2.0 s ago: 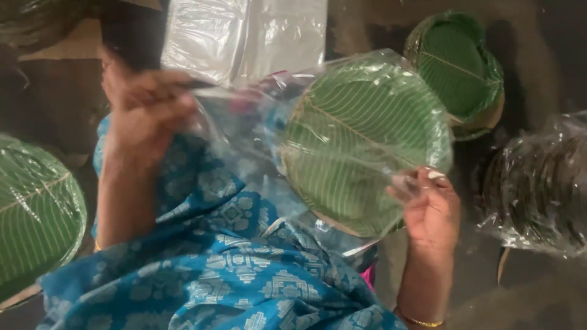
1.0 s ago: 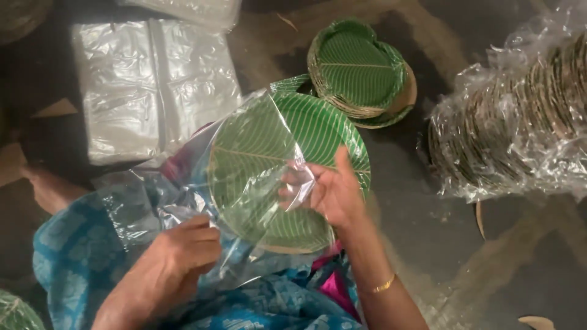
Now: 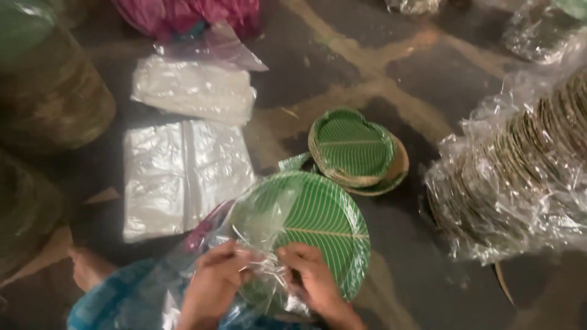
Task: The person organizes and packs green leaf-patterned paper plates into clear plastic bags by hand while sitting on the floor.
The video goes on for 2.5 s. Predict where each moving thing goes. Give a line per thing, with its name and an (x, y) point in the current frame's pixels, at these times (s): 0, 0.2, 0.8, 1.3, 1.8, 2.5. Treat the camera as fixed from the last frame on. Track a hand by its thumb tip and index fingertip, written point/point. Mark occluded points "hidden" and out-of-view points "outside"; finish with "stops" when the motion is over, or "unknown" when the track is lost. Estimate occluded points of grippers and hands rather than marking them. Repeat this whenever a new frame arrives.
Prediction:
clear plastic bag: (248, 257) (225, 251) (235, 246) (233, 254) (245, 245) (256, 175)
left hand: (244, 256)/(248, 260) (146, 235)/(153, 236) (204, 251)/(203, 233) (224, 278)/(238, 263) (192, 269)/(194, 269) (178, 180)/(180, 175)
right hand: (284, 251)/(287, 268) (302, 247)/(307, 263) (297, 239)/(290, 221) (277, 241)/(285, 241) (298, 221)/(292, 219) (332, 163)/(318, 143)

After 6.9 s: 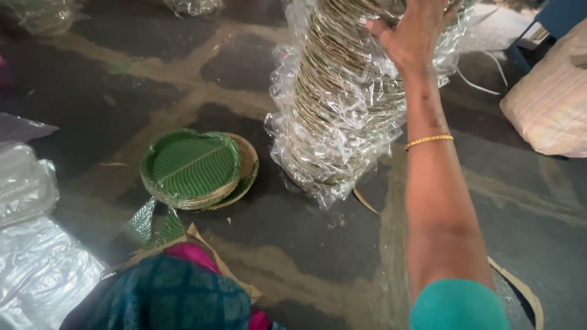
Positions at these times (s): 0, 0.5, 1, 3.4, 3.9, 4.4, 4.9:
tall stack of bagged plates: (353, 87) (365, 66) (367, 82) (252, 125) stops
right hand: (368, 26)/outside (349, 145)/(383, 132) (356, 172)/(362, 166) (269, 199)/(281, 175) (282, 247)/(284, 238) (165, 306)/(160, 294) outside

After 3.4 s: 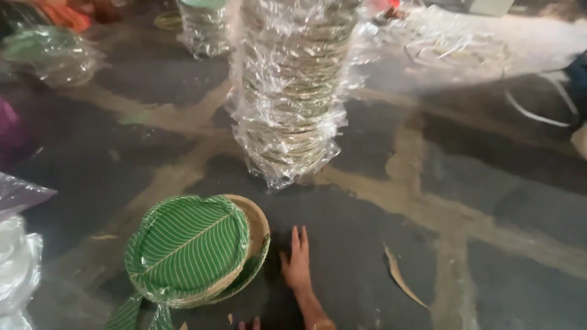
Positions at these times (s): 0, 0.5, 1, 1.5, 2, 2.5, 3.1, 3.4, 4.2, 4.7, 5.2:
right hand: (281, 252)/(296, 226) (292, 308)/(295, 298) outside outside outside outside outside outside outside outside outside

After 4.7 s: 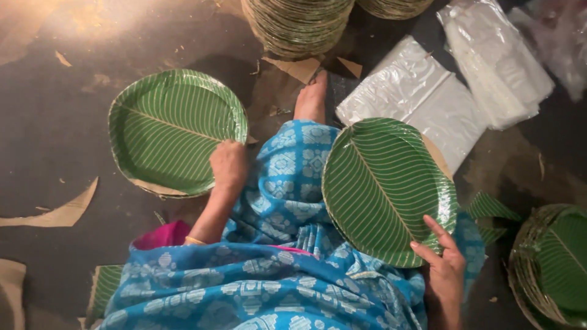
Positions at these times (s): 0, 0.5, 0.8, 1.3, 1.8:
small stack of green leaf plates: (389, 191) (389, 194) (390, 196) (373, 180) (388, 186)
green leaf-patterned plate: (178, 132) (181, 133) (181, 132) (184, 139) (358, 168)
left hand: (238, 155)/(237, 154) (231, 163)/(232, 154) (228, 161)/(230, 153) (208, 153)/(211, 143) (364, 252)/(388, 239)
right hand: (413, 245)/(425, 215) (414, 249)/(426, 217) (414, 250)/(426, 219) (413, 234)/(437, 190) (435, 225)/(444, 192)

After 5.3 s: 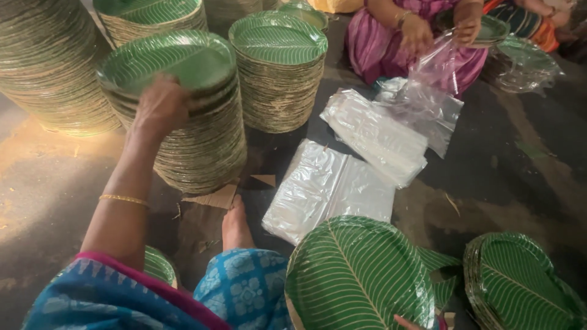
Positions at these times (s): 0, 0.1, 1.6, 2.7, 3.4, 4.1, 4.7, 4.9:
small stack of green leaf plates: hidden hidden (405, 293) (398, 293) (389, 283) (393, 288) (394, 284) (384, 299)
bunch of green leaf plates: (167, 69) (158, 33) (358, 293) (355, 292) (345, 285) (350, 291) (345, 291) (249, 269)
left hand: (190, 105)/(190, 101) (172, 89)/(173, 81) outside/(374, 313) outside/(365, 326) outside/(348, 321) outside outside/(336, 322) (209, 308)/(217, 284)

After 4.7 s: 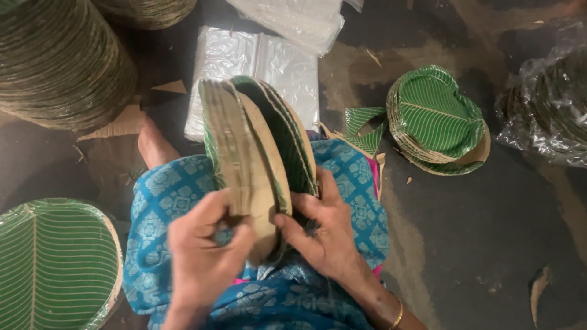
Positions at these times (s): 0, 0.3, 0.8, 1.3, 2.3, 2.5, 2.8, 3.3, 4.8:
small stack of green leaf plates: (288, 147) (287, 167) (308, 164) (349, 192) (363, 212) (360, 207) (359, 201) (356, 196) (351, 195)
bunch of green leaf plates: (242, 170) (127, 182) (264, 162) hidden hidden hidden hidden hidden hidden
left hand: (239, 225)/(240, 202) (82, 233)/(88, 208) (281, 227)/(261, 195) (272, 214)/(301, 201) (312, 186)/(302, 177) (294, 159)/(294, 169) (267, 126)/(266, 126) (294, 136)/(290, 131) (295, 128)/(295, 127)
right hand: (280, 221)/(281, 193) (303, 203)/(305, 201) (309, 211)/(319, 169) (442, 194)/(418, 174) (327, 203)/(360, 161) (310, 199)/(337, 161) (311, 196)/(338, 157) (309, 196)/(335, 157) (305, 195)/(332, 157)

